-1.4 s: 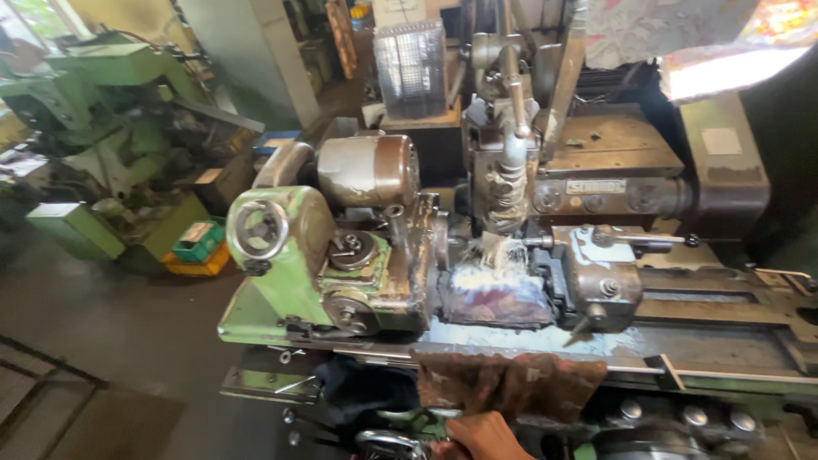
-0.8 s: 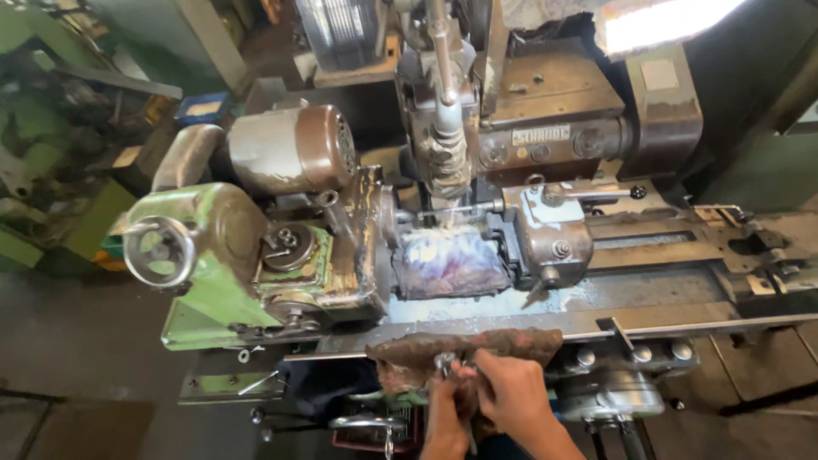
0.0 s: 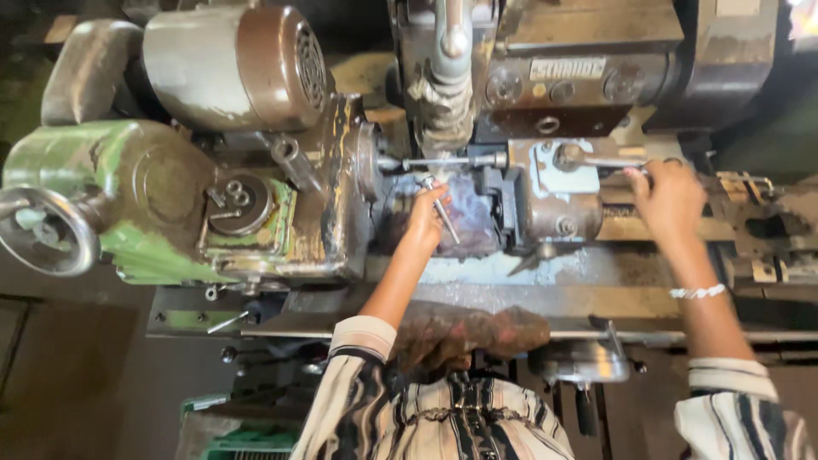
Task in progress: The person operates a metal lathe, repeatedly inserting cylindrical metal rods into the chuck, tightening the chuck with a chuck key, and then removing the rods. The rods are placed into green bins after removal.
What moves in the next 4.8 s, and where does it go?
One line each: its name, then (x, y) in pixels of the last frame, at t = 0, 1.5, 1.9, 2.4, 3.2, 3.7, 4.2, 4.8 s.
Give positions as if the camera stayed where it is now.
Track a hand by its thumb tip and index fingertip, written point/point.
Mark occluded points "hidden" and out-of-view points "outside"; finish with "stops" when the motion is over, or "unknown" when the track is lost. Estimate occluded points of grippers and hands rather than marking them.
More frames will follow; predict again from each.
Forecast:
steel rod: (438, 161) (449, 169) (452, 165) (444, 163) (439, 162) (411, 195) (347, 239) (346, 428)
steel rod: (442, 215) (459, 171) (454, 168) (439, 150) (437, 145) (435, 156) stops
metal drive collar with screw: (406, 165) (427, 166) (426, 163) (404, 174) (404, 174) (381, 195) (350, 225) (348, 426)
metal drive collar with screw: (428, 184) (424, 177) (422, 174) (414, 149) (413, 146) (405, 160) stops
tailstock lever with black knob: (621, 162) (623, 151) (621, 149) (623, 152) (618, 146) (622, 152) stops
feed handwheel with black handle: (579, 362) (579, 362) (579, 362) (579, 362) (579, 362) (579, 362) (582, 357) (601, 348)
left hand: (444, 188)/(440, 183) (430, 177)/(431, 173) (428, 172)/(429, 169) (417, 161)/(419, 160) (411, 159)/(417, 157) (397, 172)/(400, 167) (364, 245)/(349, 225) (383, 393)/(378, 399)
right hand: (624, 168)/(647, 176) (658, 162)/(664, 164) (650, 165)/(659, 161) (650, 169)/(664, 165) (646, 161)/(666, 154) (669, 352)/(662, 348) (546, 306)/(547, 299) (417, 389)/(413, 403)

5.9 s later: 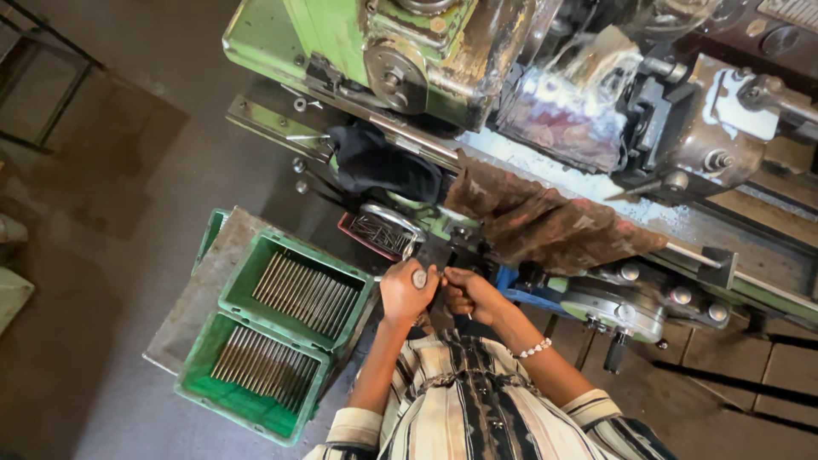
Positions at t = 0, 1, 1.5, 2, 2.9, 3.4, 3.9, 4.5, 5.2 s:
steel rod: (418, 284) (409, 301) (330, 288) hidden hidden hidden hidden hidden hidden
steel rod: hidden hidden hidden hidden hidden hidden (421, 286) (428, 252) (448, 267)
metal drive collar with screw: (419, 277) (386, 273) hidden hidden hidden hidden (432, 241) (431, 245) (451, 265)
small metal key: (446, 280) hidden hidden hidden hidden hidden (446, 254) (460, 257) (481, 269)
left hand: (434, 266)/(418, 277) (371, 253)/(388, 268) (344, 273)/(333, 259) (335, 274)/(325, 263) (296, 332)/(290, 324) (352, 289)/(351, 280) (424, 239)/(442, 243) (426, 254)/(436, 240) (447, 274)/(452, 252)
right hand: (449, 269)/(449, 283) (385, 267)/(391, 259) (506, 273)/(513, 272) (521, 319)/(526, 316) (500, 305)/(504, 303) (451, 275)/(454, 273) (438, 253)/(445, 248) (461, 262)/(469, 255) (497, 268)/(487, 273)

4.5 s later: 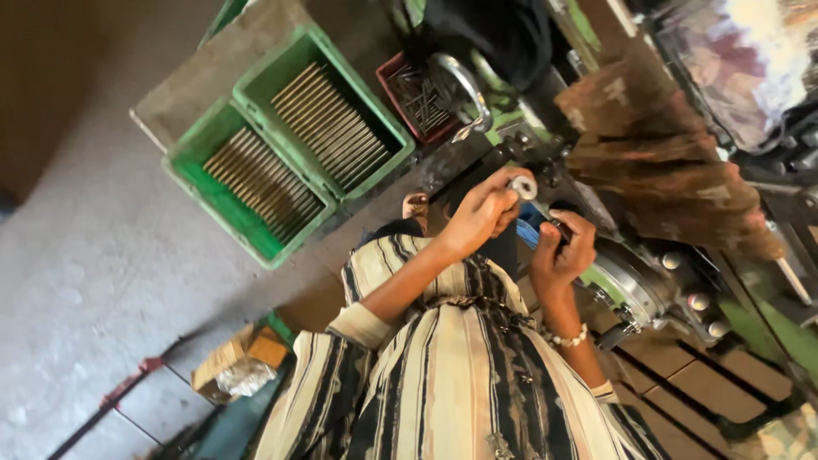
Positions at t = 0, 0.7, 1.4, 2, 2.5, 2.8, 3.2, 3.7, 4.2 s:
steel rod: hidden hidden hidden hidden (759, 1) (759, 1) (759, 1) (759, 1) (746, 44)
steel rod: (515, 194) (553, 225) (553, 173) (540, 220) (749, 166) outside (788, 110) (732, 48) (730, 59)
metal drive collar with screw: (523, 188) (570, 223) (580, 162) (597, 176) (817, 163) outside outside (789, 33) (729, 15)
metal drive collar with screw: hidden hidden hidden hidden outside outside outside outside (717, 8)
small metal key: (547, 215) (568, 238) (572, 192) (596, 201) (797, 222) outside hidden hidden hidden
left hand: (512, 195)/(530, 184) (542, 234)/(558, 210) (550, 175)/(556, 171) (562, 187)/(548, 190) (725, 197)/(695, 190) (804, 181)/(766, 176) (794, 74)/(780, 82) (725, 10)/(721, 10) (719, 14)/(721, 12)
right hand: (546, 220)/(558, 216) (590, 246)/(569, 245) (604, 204)/(588, 218) (585, 215)/(606, 208) (775, 212)/outside outside outside outside outside

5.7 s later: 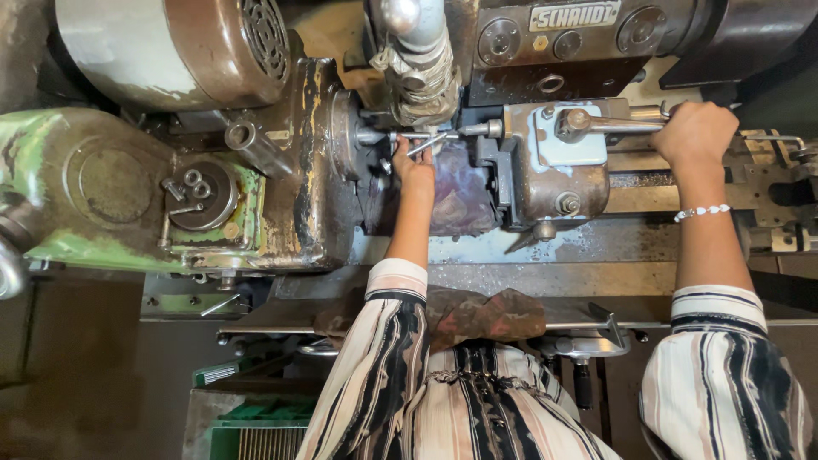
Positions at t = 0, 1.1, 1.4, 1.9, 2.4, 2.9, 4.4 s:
steel rod: (422, 147) (410, 136) (407, 131) (390, 169) (380, 252) (390, 405) outside
steel rod: (424, 135) (419, 127) (421, 120) (409, 169) stops
metal drive collar with screw: (394, 137) (386, 134) (386, 127) (370, 165) stops
metal drive collar with screw: (387, 166) (380, 158) (371, 161) (357, 167) (359, 209) (398, 334) (342, 414)
tailstock lever with black knob: (629, 125) (620, 119) (616, 111) (624, 166) stops
flat metal snap gauge: (606, 321) (606, 321) (606, 321) (606, 321) (576, 318) (452, 363) (445, 397)
left hand: (397, 133)/(397, 134) (385, 124)/(388, 122) (382, 123)/(385, 120) (360, 147)/(371, 140) (361, 212)/(377, 209) (373, 337)/(431, 323) (349, 404)/(373, 403)
right hand: (661, 135)/(677, 130) (647, 129)/(663, 124) (645, 126)/(661, 123) (707, 234)/(710, 229) (569, 325)/(569, 328) (453, 398)/(433, 387) (443, 414)/(422, 420)

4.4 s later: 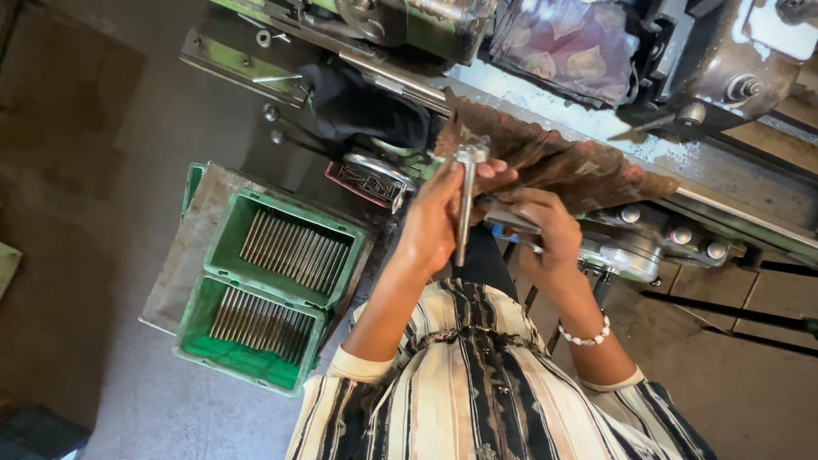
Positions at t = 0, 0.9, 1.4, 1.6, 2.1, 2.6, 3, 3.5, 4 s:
steel rod: (465, 208) (484, 236) (474, 215) (488, 210) (324, 224) (303, 286) (333, 261) (392, 234) (397, 230)
metal drive collar with screw: (472, 152) (510, 191) (480, 161) (457, 160) (328, 216) (304, 281) (333, 256) (393, 230) (397, 227)
flat metal snap gauge: (511, 220) (512, 249) (480, 252) (522, 230) (737, 196) (773, 189) stops
left hand: (452, 164)/(483, 171) (486, 194)/(493, 213) (463, 169)/(502, 175) (453, 173)/(490, 169) (311, 197)/(329, 227) (321, 263)/(316, 273) (351, 242)/(349, 258) (415, 218)/(402, 239) (415, 216)/(400, 234)
right hand: (524, 221)/(522, 207) (512, 248)/(523, 236) (484, 250)/(490, 237) (513, 237)/(513, 224) (725, 203)/(726, 214) (674, 232)/(670, 234) (611, 217)/(612, 214) (438, 219)/(430, 227) (433, 213)/(429, 223)

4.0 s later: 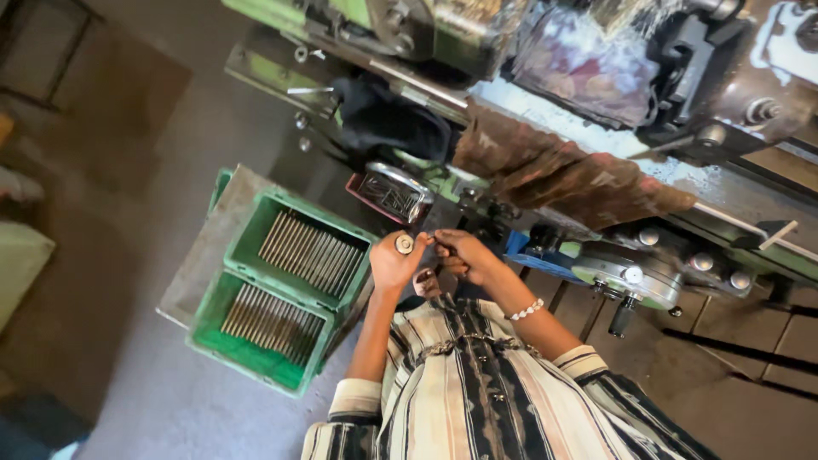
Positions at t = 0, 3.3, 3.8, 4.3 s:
small metal key: (433, 240) hidden hidden (513, 299)
right hand: (440, 233)/(435, 242) (526, 302)/(529, 299) (532, 312)/(536, 308) (523, 301)/(529, 299)

